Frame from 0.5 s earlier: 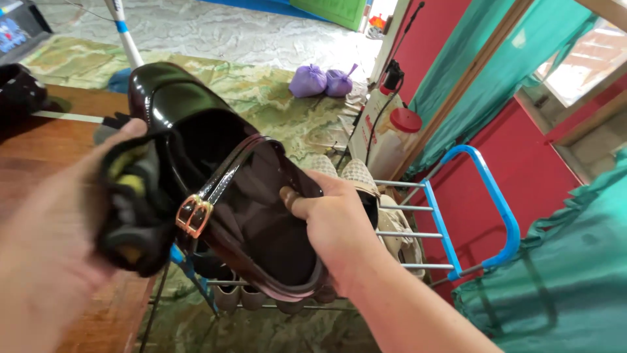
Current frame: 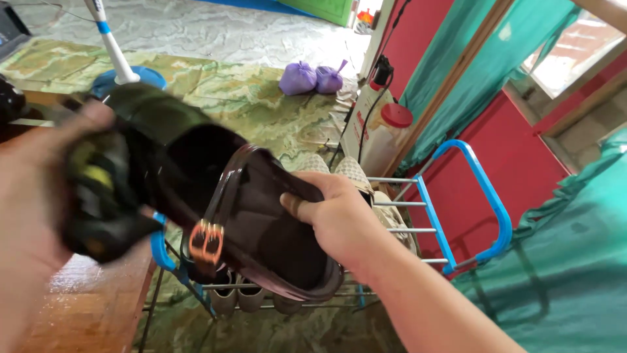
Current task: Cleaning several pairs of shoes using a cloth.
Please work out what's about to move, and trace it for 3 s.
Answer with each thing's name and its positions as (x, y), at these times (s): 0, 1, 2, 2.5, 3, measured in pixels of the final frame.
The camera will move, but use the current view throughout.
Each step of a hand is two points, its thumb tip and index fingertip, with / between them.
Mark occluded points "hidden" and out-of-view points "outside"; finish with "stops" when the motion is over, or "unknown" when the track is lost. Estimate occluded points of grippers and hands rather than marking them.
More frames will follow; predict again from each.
glossy black buckle shoe: (223, 196) (216, 233) (240, 250) (230, 253) (245, 238)
dark cloth with yellow markings: (101, 194) (77, 214) (196, 247) (165, 249) (170, 205)
left hand: (108, 106)/(128, 129) (148, 181)/(139, 159) (229, 193)/(225, 198) (253, 204)/(256, 206) (220, 175)/(199, 166)
right hand: (280, 199)/(269, 196) (273, 206)/(267, 201) (260, 222)/(247, 109) (234, 240)/(241, 91) (279, 199)/(267, 173)

